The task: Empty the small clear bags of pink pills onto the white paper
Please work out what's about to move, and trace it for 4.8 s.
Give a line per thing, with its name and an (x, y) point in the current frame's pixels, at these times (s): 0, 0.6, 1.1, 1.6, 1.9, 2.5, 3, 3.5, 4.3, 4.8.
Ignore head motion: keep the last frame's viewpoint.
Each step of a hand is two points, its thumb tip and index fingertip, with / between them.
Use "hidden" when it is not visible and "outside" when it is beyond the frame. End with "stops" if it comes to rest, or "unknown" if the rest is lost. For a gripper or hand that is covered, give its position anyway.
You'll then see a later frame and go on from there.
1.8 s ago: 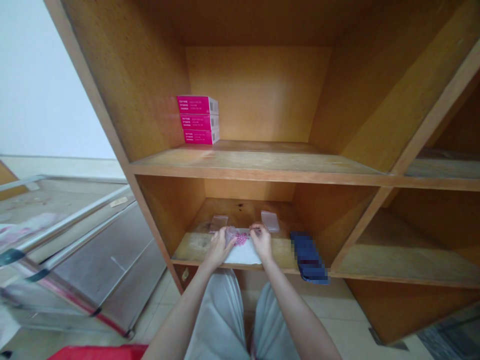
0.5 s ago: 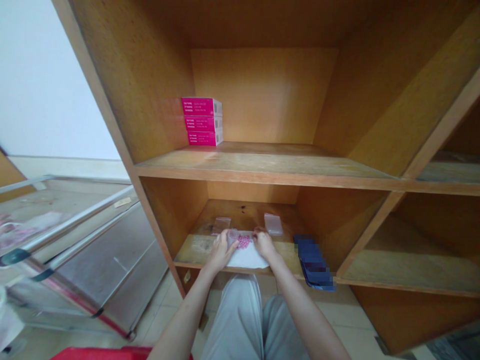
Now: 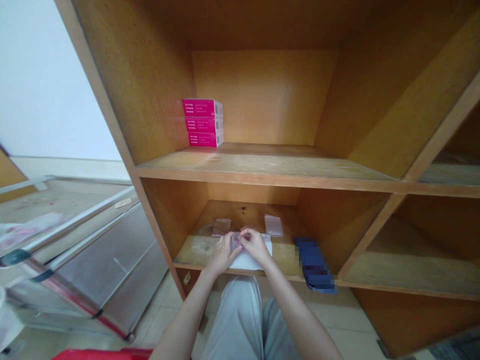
left hand: (239, 248)/(237, 235) (230, 239)/(226, 230) (234, 242)/(229, 231) stops
right hand: (242, 236)/(240, 237) (254, 239)/(249, 241) (252, 233)/(250, 233) (249, 229)/(244, 231) (254, 241)/(250, 244) (250, 232)/(247, 233) (248, 232)/(245, 231) (251, 242)/(249, 244) (249, 233)/(247, 234) (248, 234)/(241, 232)

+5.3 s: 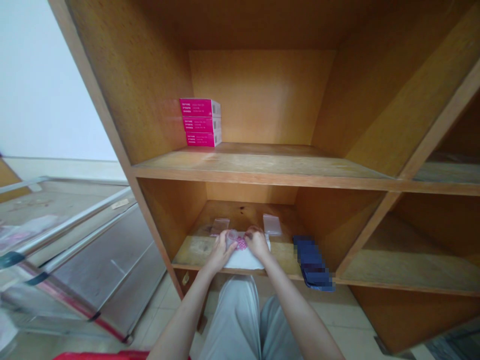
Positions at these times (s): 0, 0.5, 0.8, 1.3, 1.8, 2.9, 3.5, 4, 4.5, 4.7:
small clear zip bag: (231, 238) (231, 238) (231, 238) (231, 238) (231, 238) (239, 238) (239, 249) (239, 249) stops
left hand: (234, 243)/(231, 232) (234, 243)/(231, 232) (234, 243)/(230, 232) (234, 243)/(231, 232) (235, 243)/(231, 232) (247, 247)/(237, 232) (235, 237)/(236, 238) (236, 240)/(237, 241) stops
right hand: (247, 235)/(244, 237) (241, 229)/(237, 230) (252, 236)/(244, 236) (250, 229)/(246, 231) (247, 229)/(243, 229) (250, 235)/(246, 239) (250, 238)/(248, 243) (249, 237)/(246, 242) (247, 240)/(244, 245) (245, 241)/(242, 243)

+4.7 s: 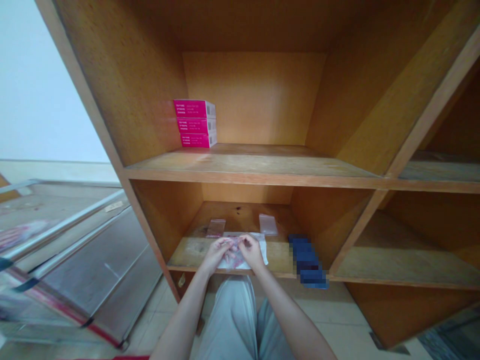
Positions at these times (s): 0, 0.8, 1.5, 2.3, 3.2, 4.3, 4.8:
small clear zip bag: (234, 253) (233, 255) (232, 255) (232, 253) (233, 251) (237, 243) (216, 224)
left hand: (233, 242)/(234, 243) (233, 243)/(234, 244) (234, 244)/(233, 245) (232, 242)/(232, 243) (228, 238)/(230, 240) (230, 238)/(230, 239) (215, 223)/(214, 223)
right hand: (240, 241)/(237, 243) (237, 244)/(235, 245) (236, 246)/(235, 247) (237, 242)/(235, 245) (241, 239)/(237, 248) (248, 234)/(243, 232) (246, 234)/(241, 233)

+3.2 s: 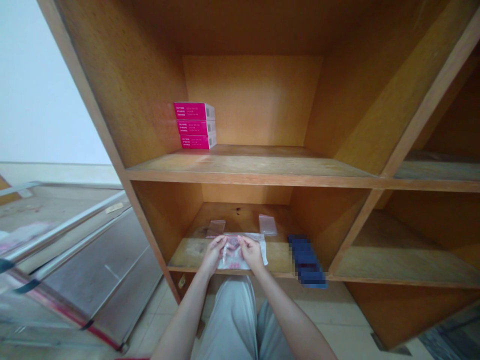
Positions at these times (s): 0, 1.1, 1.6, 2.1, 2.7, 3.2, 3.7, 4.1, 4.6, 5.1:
small clear zip bag: (233, 251) (238, 243) (218, 224) stops
left hand: (228, 238)/(230, 240) (230, 238)/(230, 239) (214, 223)/(214, 224) (211, 225)/(212, 225) (210, 223)/(209, 224) (211, 232)/(213, 230) stops
right hand: (240, 239)/(237, 249) (248, 234)/(242, 232) (245, 235)/(241, 234) (245, 234)/(240, 234) (243, 236)/(239, 236) (242, 238)/(239, 237) (259, 229)/(271, 217) (263, 227)/(271, 220) (267, 225)/(269, 221) (268, 227)/(270, 222)

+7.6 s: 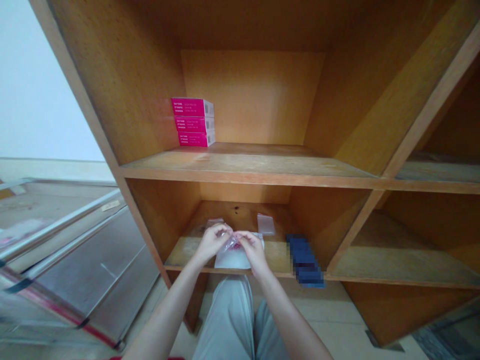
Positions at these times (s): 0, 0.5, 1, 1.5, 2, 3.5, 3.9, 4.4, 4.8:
small clear zip bag: (229, 243) (229, 242) (229, 241) (231, 236) (227, 236) (218, 236) stops
left hand: (232, 233)/(233, 236) (232, 236)/(233, 240) (231, 235)/(232, 240) (227, 236)/(227, 240) (232, 243)/(234, 228) (221, 239)/(217, 230) stops
right hand: (238, 236)/(235, 235) (233, 238)/(232, 239) (234, 235)/(232, 240) (241, 230)/(239, 231) (232, 241)/(228, 234) (244, 245)/(240, 244) (244, 245)/(240, 246) (234, 225)/(232, 225) (231, 225)/(226, 226)

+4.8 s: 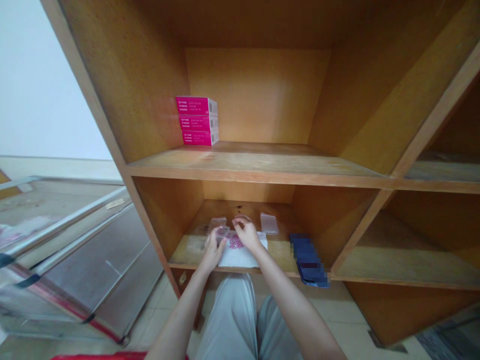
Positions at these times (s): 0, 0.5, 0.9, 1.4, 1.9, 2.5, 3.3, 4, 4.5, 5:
right hand: (235, 224)/(230, 225) (233, 232)/(230, 232) (229, 217)/(228, 217) (231, 228)/(228, 230) (232, 235)/(230, 235) (225, 220)/(223, 224) (231, 227)/(228, 228) (239, 232)/(236, 233) (248, 240)/(246, 242) (240, 225)/(238, 226)

